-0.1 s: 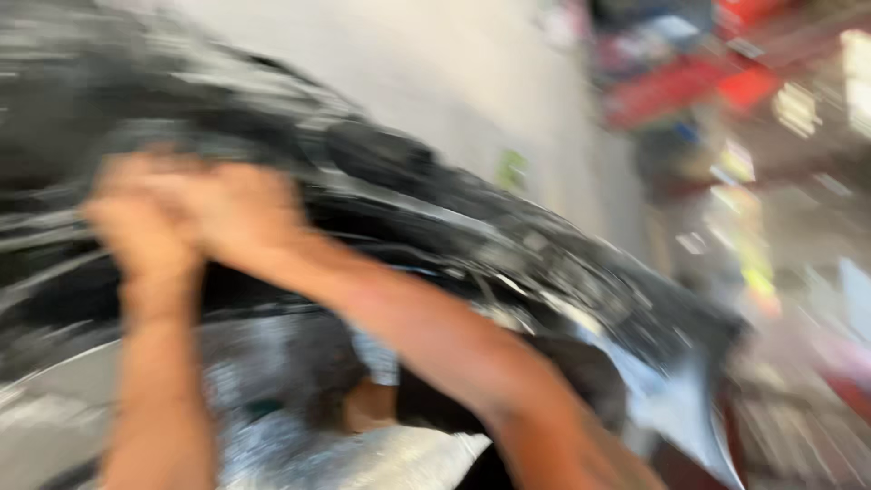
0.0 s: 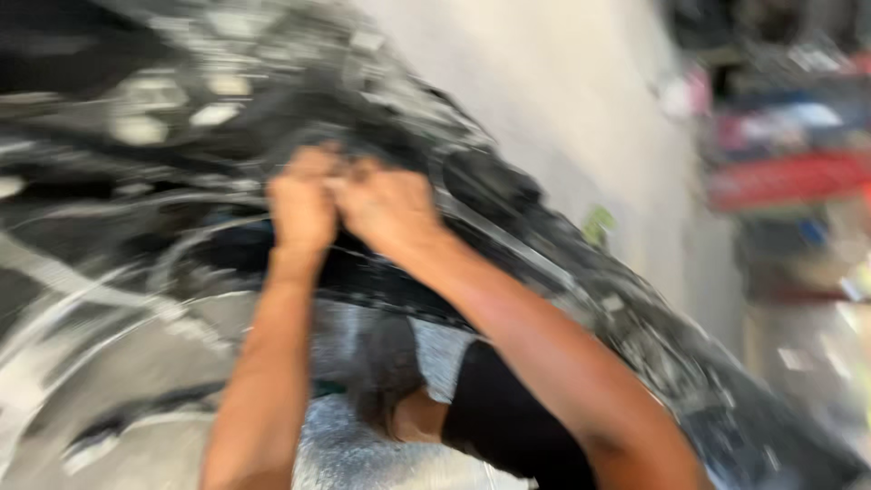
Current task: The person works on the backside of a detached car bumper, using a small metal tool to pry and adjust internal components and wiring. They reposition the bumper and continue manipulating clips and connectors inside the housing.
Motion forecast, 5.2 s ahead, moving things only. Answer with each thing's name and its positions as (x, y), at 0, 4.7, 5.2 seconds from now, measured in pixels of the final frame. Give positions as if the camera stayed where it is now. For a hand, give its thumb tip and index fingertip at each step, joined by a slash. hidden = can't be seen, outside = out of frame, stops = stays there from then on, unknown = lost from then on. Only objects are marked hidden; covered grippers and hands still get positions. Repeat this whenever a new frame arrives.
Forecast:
black car bumper with wiring: (272, 184) (392, 161) (253, 180)
left hand: (335, 171)/(342, 150) (323, 171)/(325, 162) (340, 171)/(342, 145)
right hand: (344, 197)/(339, 191) (320, 206)/(325, 200) (357, 182)/(355, 163)

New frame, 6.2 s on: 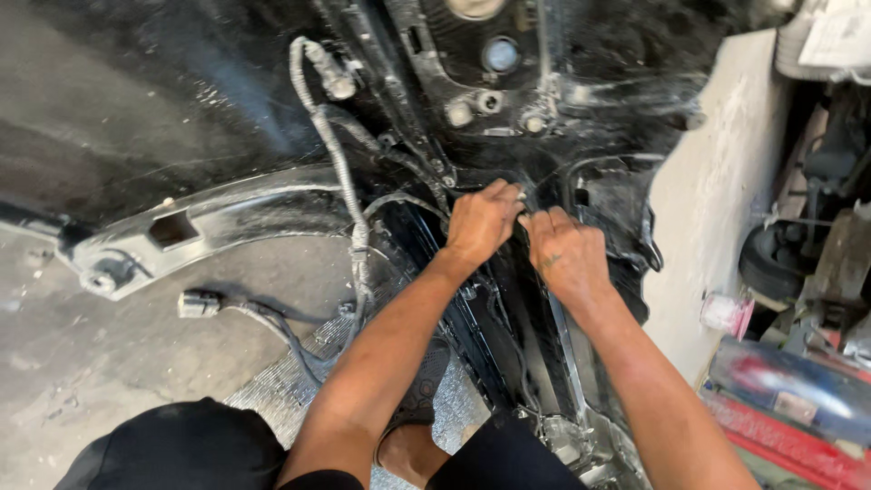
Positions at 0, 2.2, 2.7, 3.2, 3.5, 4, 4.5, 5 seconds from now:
small L-shaped metal key: hidden hidden hidden hidden hidden hidden (706, 177) (697, 141)

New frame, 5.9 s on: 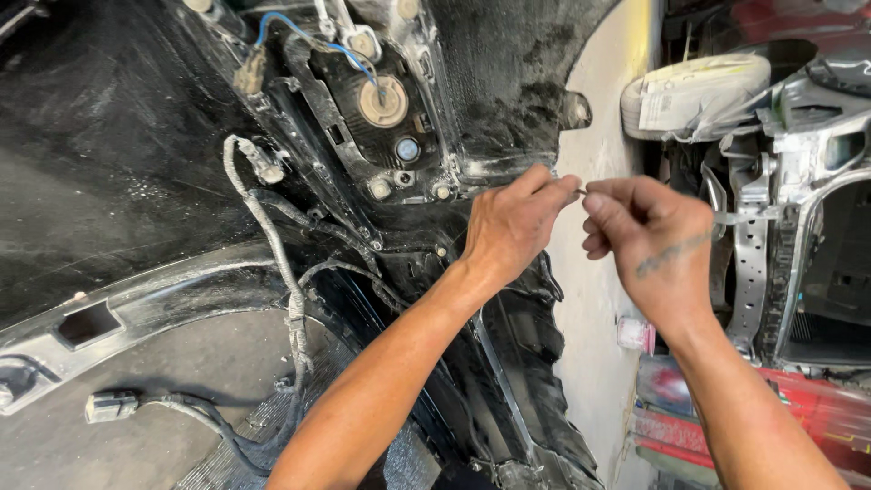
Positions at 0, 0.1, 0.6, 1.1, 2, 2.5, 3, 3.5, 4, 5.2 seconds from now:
black car bumper with wiring: (377, 244) (374, 245) (372, 245) (366, 247) (357, 245) (358, 245) (359, 247) (359, 248) (361, 248) (371, 247)
right hand: (591, 203)/(588, 189) (590, 219)/(586, 186) (595, 176)/(611, 194) (613, 185)/(615, 163) (592, 199)/(598, 209) (584, 205)/(615, 213) (613, 203)/(610, 178) (597, 201)/(599, 186) (591, 213)/(611, 203) (579, 203)/(616, 223)

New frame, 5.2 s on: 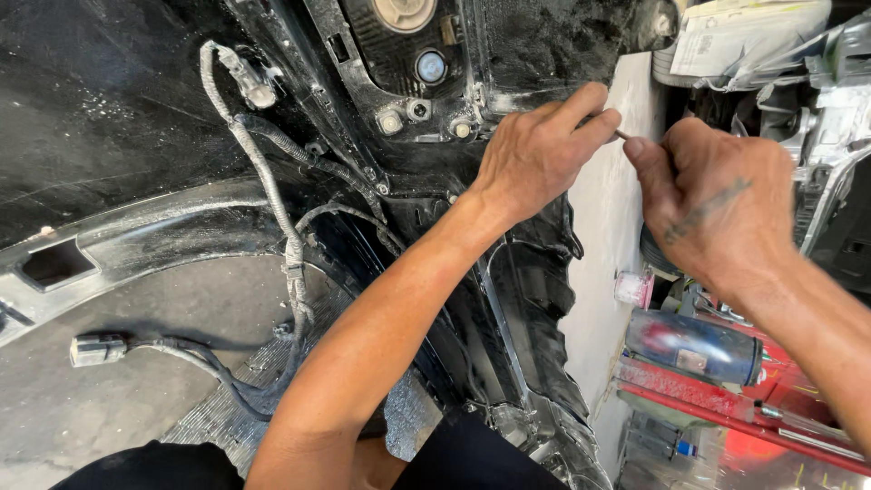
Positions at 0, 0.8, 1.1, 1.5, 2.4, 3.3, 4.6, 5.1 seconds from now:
small L-shaped metal key: (623, 136) (630, 147) (638, 141) (619, 133) (621, 130) (595, 171) (611, 130) (595, 145)
left hand: (588, 134)/(608, 113) (591, 133)/(607, 117) (591, 131)/(609, 116) (599, 135)/(610, 105) (598, 139)/(594, 106) (586, 135)/(591, 109) (592, 118)/(602, 112) (592, 131)/(601, 111)
right hand: (635, 148)/(676, 174) (678, 169)/(684, 155) (697, 168)/(668, 123) (656, 163)/(655, 145) (644, 145)/(634, 131) (609, 124)/(601, 148) (660, 154)/(634, 128) (656, 151)/(635, 129)

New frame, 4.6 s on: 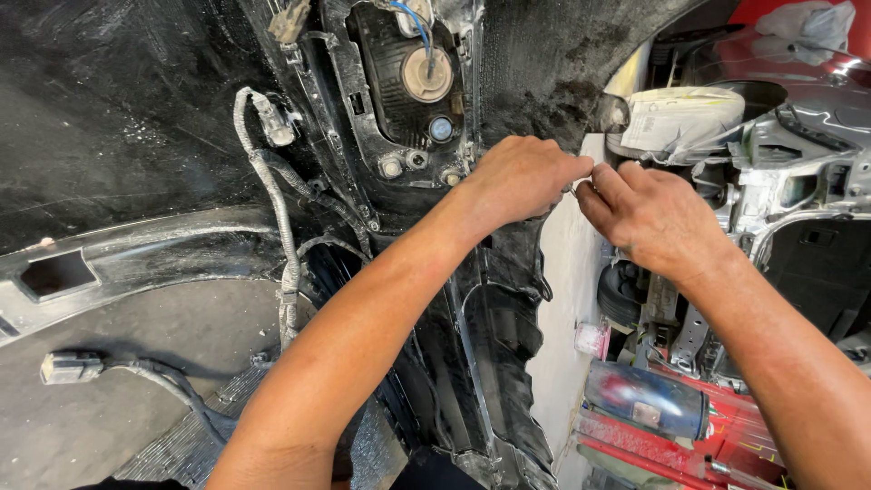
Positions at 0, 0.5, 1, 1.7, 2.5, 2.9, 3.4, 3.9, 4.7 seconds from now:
small L-shaped metal key: (574, 191) (562, 201) (549, 212) (556, 203) (564, 192) (578, 192) (584, 190) (591, 188) hidden
left hand: (559, 179)/(567, 175) (559, 190)/(567, 175) (558, 191)/(566, 178) (560, 193)/(567, 177) (554, 192)/(550, 157) (559, 195)/(543, 172) stops
right hand: (613, 213)/(593, 190) (611, 210)/(594, 191) (570, 191)/(557, 207) (608, 216)/(577, 179) (568, 189)/(560, 208) (595, 203)/(583, 185) (599, 202)/(590, 188) (595, 198)/(594, 188) (606, 203)/(584, 178)

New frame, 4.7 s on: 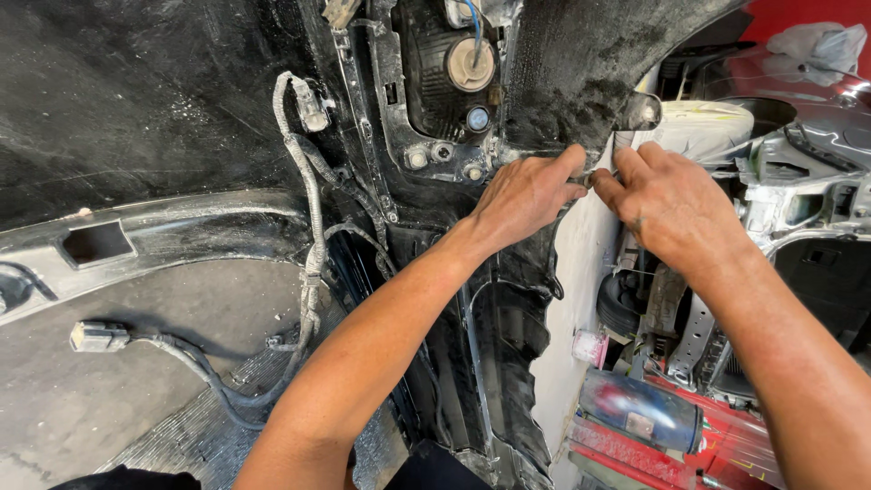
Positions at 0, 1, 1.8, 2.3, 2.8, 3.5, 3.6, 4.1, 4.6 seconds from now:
small L-shaped metal key: hidden (588, 191) hidden hidden hidden (608, 206) (606, 205) hidden hidden
black car bumper with wiring: (392, 216) (392, 216) (392, 216) (390, 215) (390, 215) (391, 216) (391, 217) (396, 219) (432, 242)
left hand: (581, 191)/(564, 168) (581, 191)/(565, 169) (582, 192)/(565, 168) (582, 190)/(562, 168) (582, 191)/(564, 168) (582, 193)/(566, 169) (582, 193)/(566, 169) (564, 198)/(550, 194) (498, 278)/(503, 274)
right hand: (627, 202)/(606, 178) (598, 191)/(604, 192) (627, 203)/(606, 180) (626, 200)/(604, 175) (630, 203)/(613, 183) (600, 194)/(614, 194) (597, 194)/(616, 196) (628, 208)/(613, 195) (518, 300)/(502, 254)

